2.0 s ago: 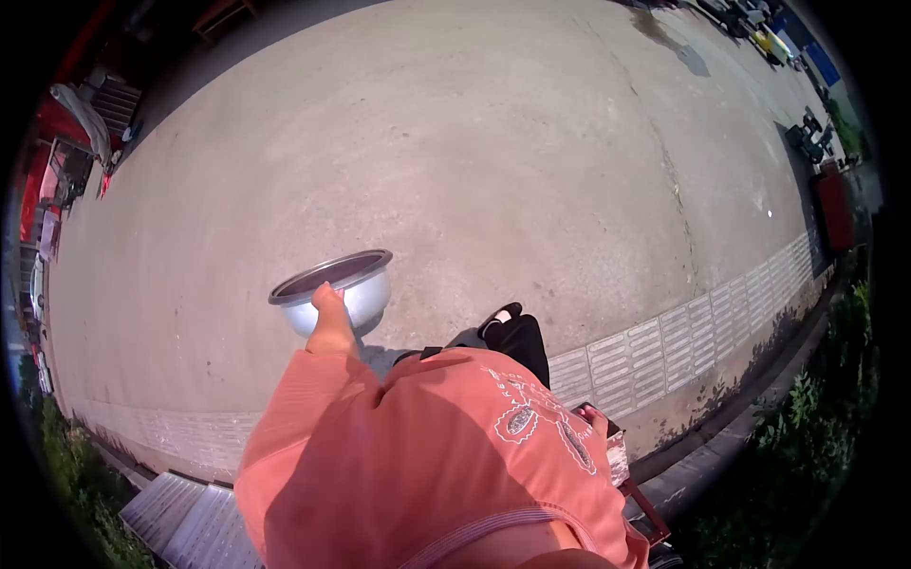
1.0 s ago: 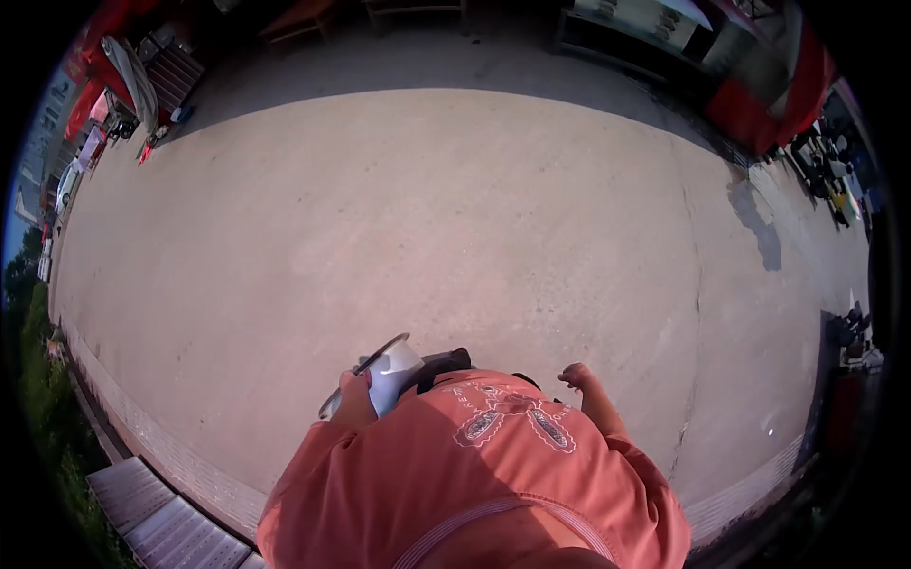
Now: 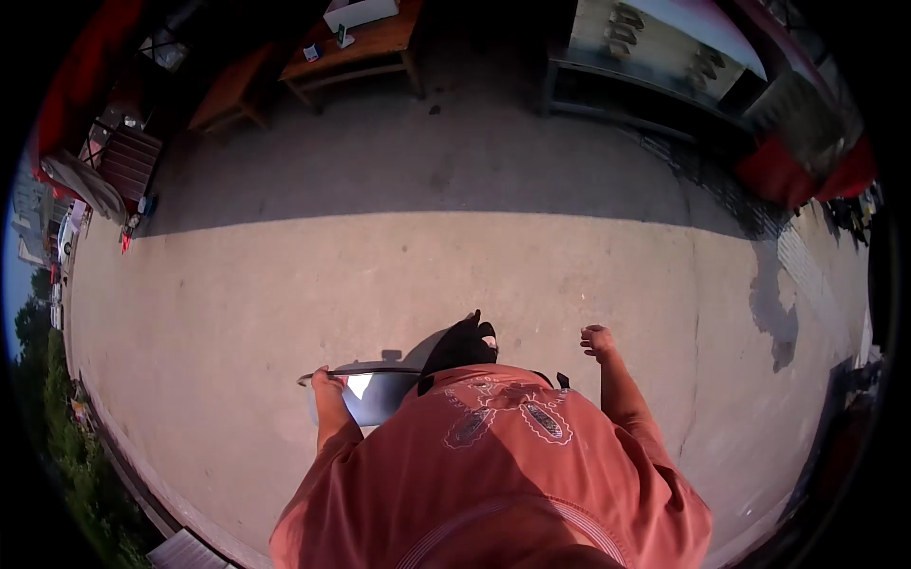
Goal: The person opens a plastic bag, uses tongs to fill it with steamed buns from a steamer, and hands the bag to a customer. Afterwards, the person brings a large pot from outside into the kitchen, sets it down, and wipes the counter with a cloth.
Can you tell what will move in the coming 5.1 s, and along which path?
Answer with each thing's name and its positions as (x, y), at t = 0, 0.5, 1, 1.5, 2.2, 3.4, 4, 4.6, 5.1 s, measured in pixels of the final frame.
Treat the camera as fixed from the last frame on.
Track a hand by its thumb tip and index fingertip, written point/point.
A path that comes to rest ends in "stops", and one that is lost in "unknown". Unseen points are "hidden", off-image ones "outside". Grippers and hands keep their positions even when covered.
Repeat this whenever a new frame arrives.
large metal pot with dark interior: (364, 393) (412, 118) outside outside outside outside outside outside outside
left hand: (326, 363)/(332, 365) (371, 125)/(372, 127) outside outside outside outside outside outside outside
right hand: (582, 333)/(584, 332) (607, 183)/(606, 189) (506, 8)/(499, 13) outside outside outside outside outside outside

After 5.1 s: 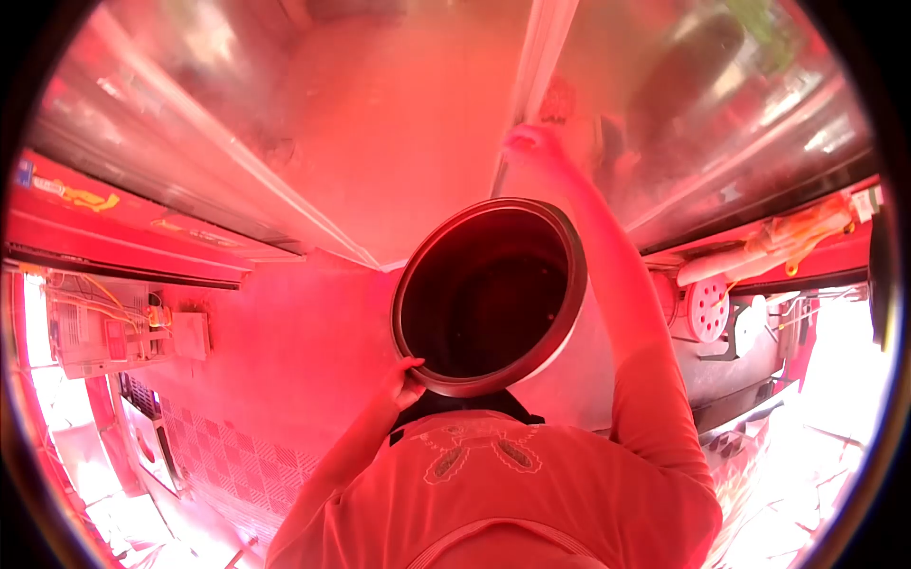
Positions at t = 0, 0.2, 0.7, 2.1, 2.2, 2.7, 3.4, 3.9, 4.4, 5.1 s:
large metal pot with dark interior: (490, 296) (505, 245) (425, 76) outside outside outside (784, 82) (799, 144) stops
clear plastic door curtain strip: (655, 121) (707, 119) (713, 234) hidden hidden hidden hidden hidden hidden hidden
clear plastic door curtain strip: (363, 121) (363, 121) (259, 33) hidden hidden hidden hidden hidden hidden hidden
left hand: (419, 362)/(417, 356) (433, 283)/(428, 281) (397, 98)/(395, 103) outside outside outside (768, 59)/(766, 59) (796, 117)/(795, 119) (793, 120)/(796, 126) (786, 118)/(788, 121)
right hand: (511, 145)/(510, 140) (579, 83)/(581, 82) (652, 101)/(657, 101) outside outside outside (728, 34)/(726, 39) (752, 61)/(749, 65) (754, 68)/(752, 71) (748, 65)/(745, 68)

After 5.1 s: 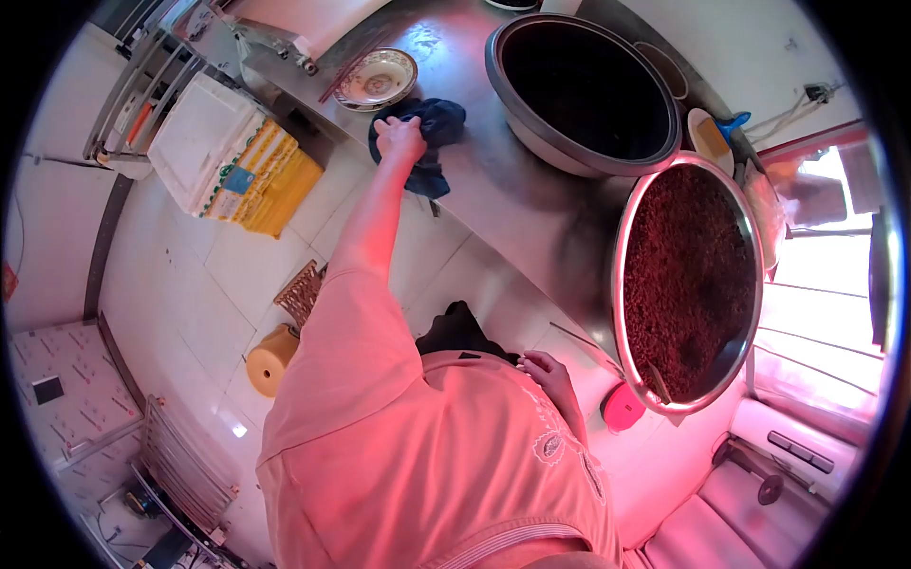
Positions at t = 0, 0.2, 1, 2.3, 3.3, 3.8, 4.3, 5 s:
dark blue cloth: (423, 138) (416, 157) (434, 143) (443, 145) (491, 158) (569, 386) (567, 390) (521, 208)
dark blue cloth: hidden hidden hidden hidden hidden (515, 427) (567, 422) (558, 418)
left hand: (416, 138)/(414, 128) (403, 156)/(407, 147) (456, 164)/(452, 131) (426, 163)/(408, 128) (449, 127)/(463, 96) (559, 377)/(577, 346) (574, 342)/(569, 346) (563, 114)/(552, 118)
right hand: (528, 361)/(526, 354) (533, 360)/(530, 353) (516, 345)/(516, 340) (488, 323)/(489, 318) (509, 351)/(522, 326) (523, 403)/(518, 375) (577, 435)/(575, 418) (577, 442)/(574, 423)

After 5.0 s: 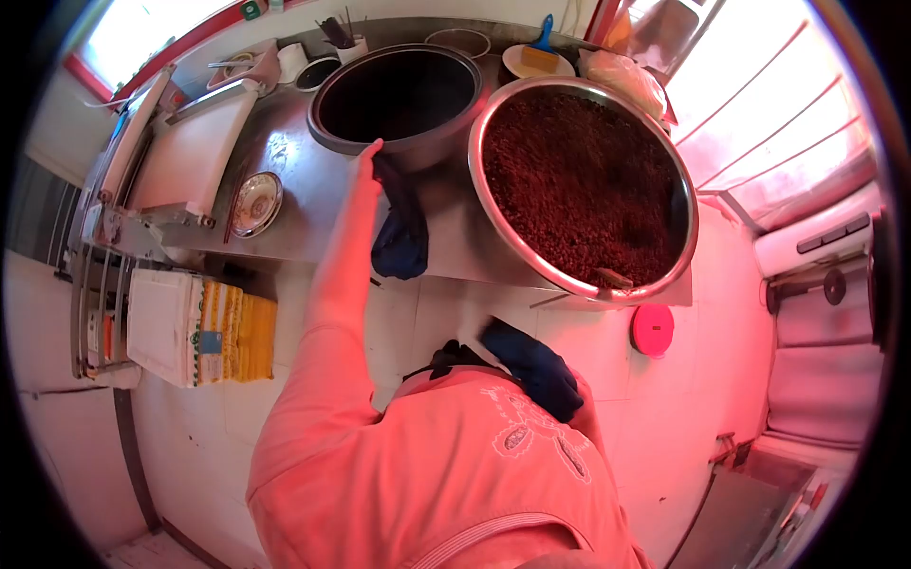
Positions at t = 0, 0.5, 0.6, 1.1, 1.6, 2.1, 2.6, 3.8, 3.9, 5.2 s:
dark blue cloth: (400, 228) (388, 230) (394, 232) (594, 358) (701, 395) (714, 363) (691, 256) (756, 272) (756, 272) hidden
dark blue cloth: (534, 367) (543, 380) (557, 391) (629, 401) (699, 418) (738, 355) hidden hidden hidden hidden
clear plastic door curtain strip: hidden hidden hidden hidden hidden hidden hidden (791, 163) (791, 163) (786, 110)
clear plastic door curtain strip: hidden hidden hidden hidden hidden hidden hidden (816, 196) (816, 196) (826, 152)
left hand: (379, 139)/(375, 148) (341, 175)/(345, 178) (351, 199)/(353, 198) (565, 335)/(571, 326) (693, 395)/(705, 386) (708, 366)/(724, 331) (683, 291)/(689, 260) (785, 321)/(786, 313) (793, 318)/(796, 311) (786, 144)/(785, 140)
right hand: (566, 376)/(554, 362) (560, 375)/(545, 370) (567, 375)/(556, 375) (659, 406)/(646, 392) (708, 411)/(700, 404) (746, 348)/(744, 335) (695, 352)/(689, 351) (762, 384)/(761, 386) (764, 380)/(763, 382) (785, 161)/(782, 161)

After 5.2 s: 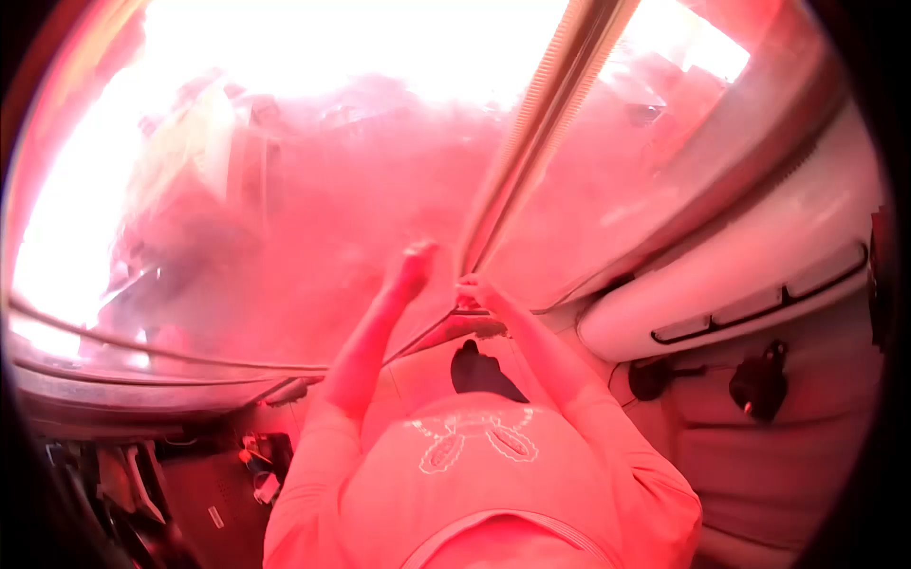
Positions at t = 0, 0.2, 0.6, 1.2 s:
clear plastic door curtain strip: (292, 199) (233, 232) (222, 276) hidden
clear plastic door curtain strip: (626, 164) (625, 144) (616, 156) hidden
left hand: (427, 248)/(425, 234) (366, 199)/(356, 185) (303, 189)/(295, 189) (411, 66)/(409, 66)
right hand: (460, 286)/(459, 285) (485, 223)/(497, 207) (535, 200)/(543, 201) (499, 117)/(499, 121)

